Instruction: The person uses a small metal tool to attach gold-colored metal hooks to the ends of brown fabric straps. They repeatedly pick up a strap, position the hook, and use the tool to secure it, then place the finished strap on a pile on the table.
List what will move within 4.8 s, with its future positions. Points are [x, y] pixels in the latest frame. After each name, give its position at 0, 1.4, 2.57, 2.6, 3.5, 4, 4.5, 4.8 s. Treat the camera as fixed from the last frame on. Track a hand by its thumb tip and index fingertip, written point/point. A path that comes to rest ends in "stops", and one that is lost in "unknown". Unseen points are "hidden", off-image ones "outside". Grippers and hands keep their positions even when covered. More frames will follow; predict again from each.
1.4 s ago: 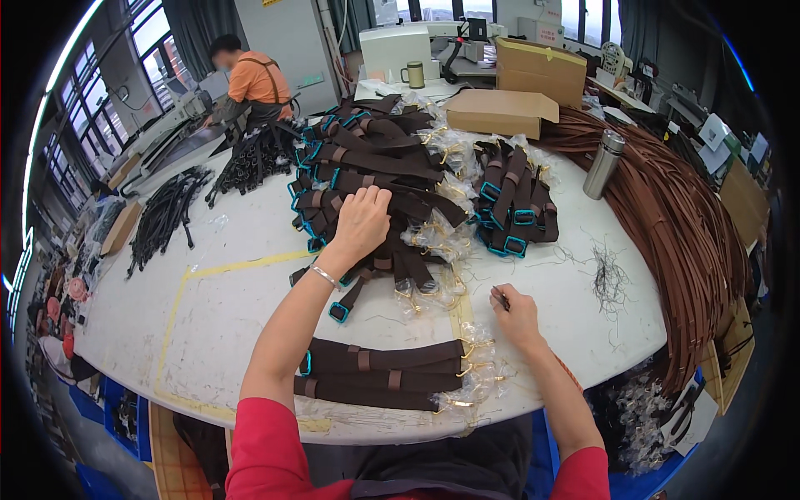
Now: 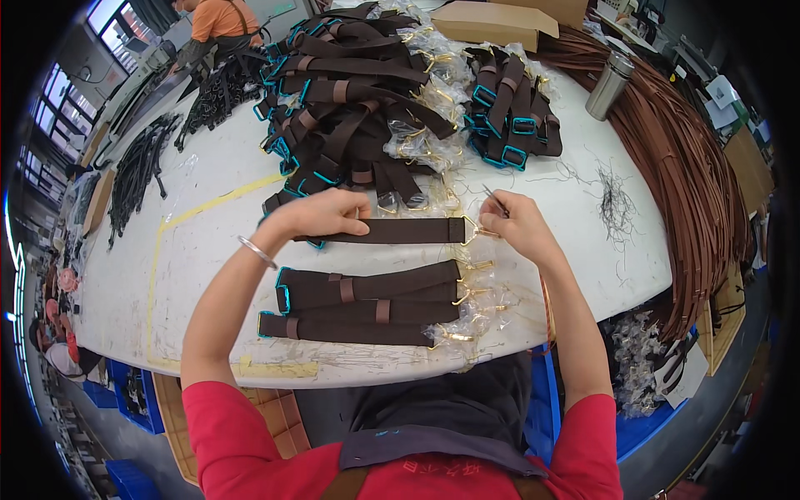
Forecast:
small metal thread snips: [496, 203] [468, 234] [467, 239] [466, 239] [461, 238] [478, 293] [470, 275] [481, 266]
brown strap with gold hook and teal buckle: [381, 230] [378, 268] stops
left hand: [367, 234]/[360, 224] [446, 244]/[446, 240] [445, 237]/[445, 234] [444, 237]/[444, 234] [443, 232]/[441, 231] [445, 235]/[444, 229] [449, 260]/[449, 253] [447, 256]/[452, 251]
right hand: [483, 219]/[489, 219] [475, 240]/[475, 231] [472, 249]/[470, 238] [472, 249]/[470, 237] [465, 243]/[468, 234] [471, 309]/[475, 280] [473, 282]/[480, 278] [480, 281]/[488, 269]

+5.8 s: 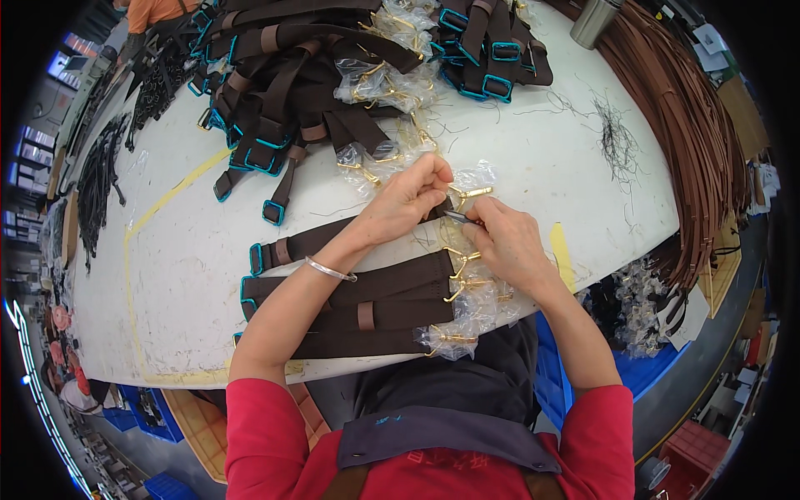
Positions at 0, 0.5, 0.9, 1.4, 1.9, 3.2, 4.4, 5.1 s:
small metal thread snips: [460, 217] [456, 218] [455, 219] [453, 219] [450, 218] [492, 185] [468, 168] [444, 186]
brown strap with gold hook and teal buckle: [348, 232] [350, 233] [350, 232] [349, 231] [350, 231] [364, 222] [347, 231] [346, 232]
left hand: [445, 201]/[444, 188] [428, 215]/[426, 210] [429, 213]/[425, 208] [425, 216]/[422, 210] [427, 216]/[424, 208] [351, 242]/[363, 220] [415, 204]/[413, 199] [417, 202]/[418, 195]
right hand: [470, 229]/[477, 216] [466, 231]/[474, 218] [464, 230]/[473, 217] [463, 231]/[473, 219] [462, 231]/[472, 219] [481, 199]/[487, 202] [468, 185]/[482, 171] [456, 193]/[459, 180]

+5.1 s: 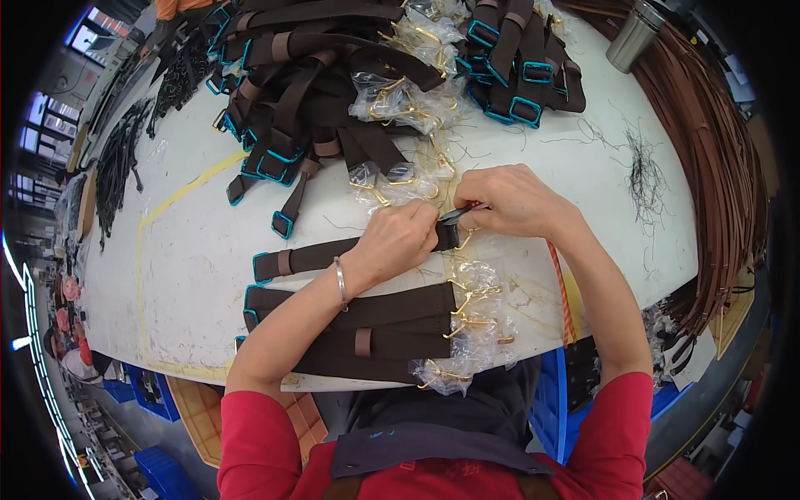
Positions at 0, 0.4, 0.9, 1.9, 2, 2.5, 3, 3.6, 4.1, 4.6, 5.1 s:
small metal thread snips: [458, 214] [460, 215] [460, 214] [456, 213] [457, 213] [457, 212] [453, 211] [482, 274] [482, 275] [463, 252] [459, 247]
left hand: [429, 227]/[431, 220] [428, 225]/[430, 218] [429, 222]/[429, 214] [427, 221]/[425, 211] [427, 221]/[425, 211] [426, 220]/[425, 209] [428, 215]/[426, 207] [441, 220]/[431, 208] [437, 252]/[436, 247] [439, 234]/[432, 234] [446, 231]/[440, 229]
right hand: [470, 223]/[474, 208] [471, 223]/[478, 212] [470, 222]/[474, 209] [469, 223]/[469, 210] [470, 223]/[470, 210] [465, 224]/[468, 211] [464, 220]/[468, 207] [477, 290]/[486, 273] [479, 289]/[486, 275] [469, 271]/[486, 259] [478, 268]/[479, 254]

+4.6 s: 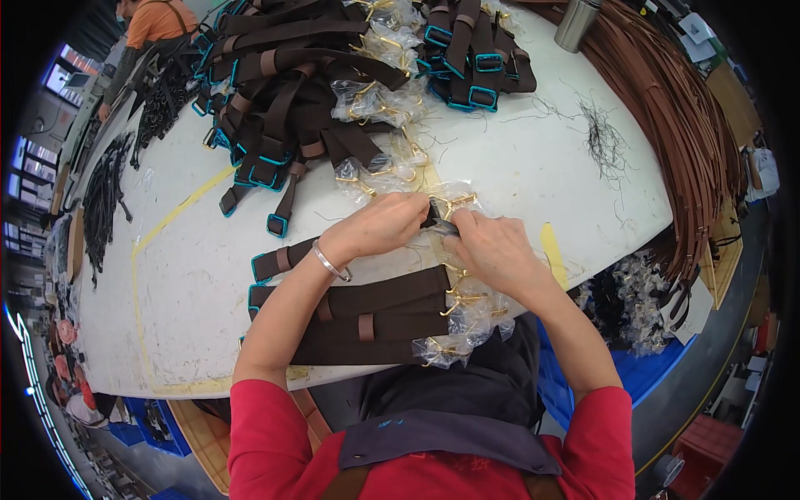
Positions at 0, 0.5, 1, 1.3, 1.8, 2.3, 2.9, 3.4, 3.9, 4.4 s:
small metal thread snips: [445, 227] [441, 224] [440, 224] [442, 226] [440, 227] [438, 227] [465, 204] [516, 193] [504, 207] [494, 151]
brown strap with gold hook and teal buckle: [344, 242] [342, 241] [342, 241] [342, 240] [341, 241] [340, 242] [350, 242] [369, 220] [352, 290] [350, 281]
left hand: [421, 216]/[415, 217] [428, 211]/[422, 211] [430, 211]/[424, 210] [418, 225]/[410, 217] [419, 231]/[414, 221] [421, 220]/[415, 218] [412, 221]/[399, 198] [362, 230]/[364, 213] [371, 367]/[361, 280] [378, 356]/[380, 272]
right hand: [453, 244]/[467, 231] [461, 242]/[461, 227] [463, 242]/[460, 225] [460, 241]/[461, 224] [448, 239]/[459, 224] [450, 237]/[456, 225] [461, 213]/[473, 191] [497, 203]/[497, 200] [470, 241]/[465, 219] [491, 159]/[483, 143]

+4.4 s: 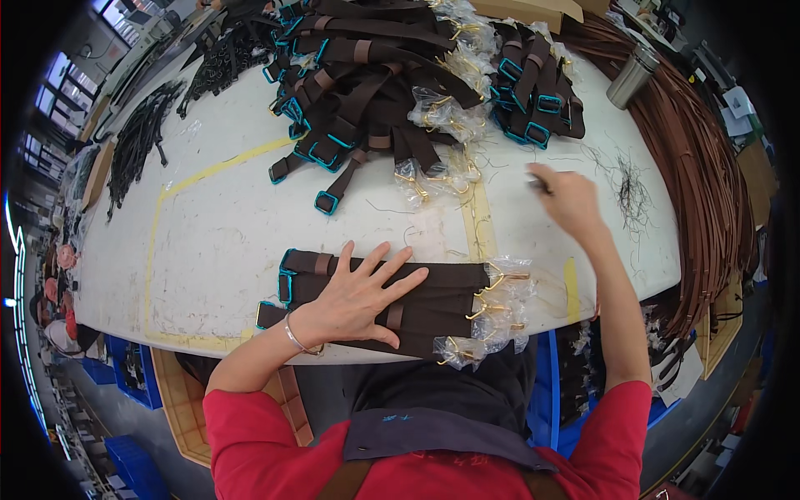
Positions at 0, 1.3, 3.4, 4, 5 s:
small metal thread snips: [539, 184] [562, 183] [442, 397] [450, 390] [541, 287]
brown strap with gold hook and teal buckle: [385, 271] [384, 257] [394, 256] hidden hidden
bunch of brown straps with gold hooks: [378, 316] [380, 302] [384, 283] [322, 288] [201, 265]
left hand: [394, 348]/[416, 269] [394, 280]/[402, 221] [310, 298]/[293, 263] [254, 304]/[251, 286] [252, 209]/[226, 184]
right hand: [534, 191]/[530, 175] [561, 185]/[569, 160] [445, 402]/[428, 387] [451, 391]/[426, 361] [533, 289]/[534, 261]

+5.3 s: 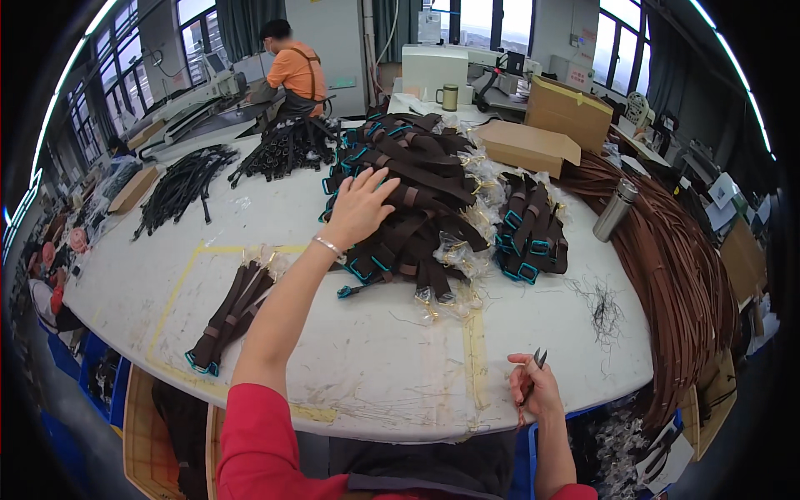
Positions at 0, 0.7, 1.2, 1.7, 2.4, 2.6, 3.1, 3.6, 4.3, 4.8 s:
small metal thread snips: [535, 367] [496, 332] [489, 322] [508, 365] [474, 355] [472, 359] [481, 358] [474, 361] [471, 362] [464, 361]
brown strap with gold hook and teal buckle: [422, 200] [386, 341] [391, 358] [389, 371] [394, 372] stops
left hand: [384, 212]/[387, 186] [374, 366]/[380, 351] [373, 373]/[394, 361] [442, 362]/[451, 347] [453, 358]/[453, 356] [451, 359]/[452, 356] [456, 368]/[459, 362] [455, 361]/[452, 358] [455, 358]/[453, 355] [450, 344]/[447, 342]
right hand: [530, 357]/[510, 361] [482, 333]/[486, 317] [484, 328]/[490, 327] [505, 372]/[509, 367] [480, 362]/[478, 353] [478, 365]/[475, 357] [485, 365]/[483, 358] [479, 369]/[476, 359] [477, 370]/[475, 360] [472, 367]/[471, 359]

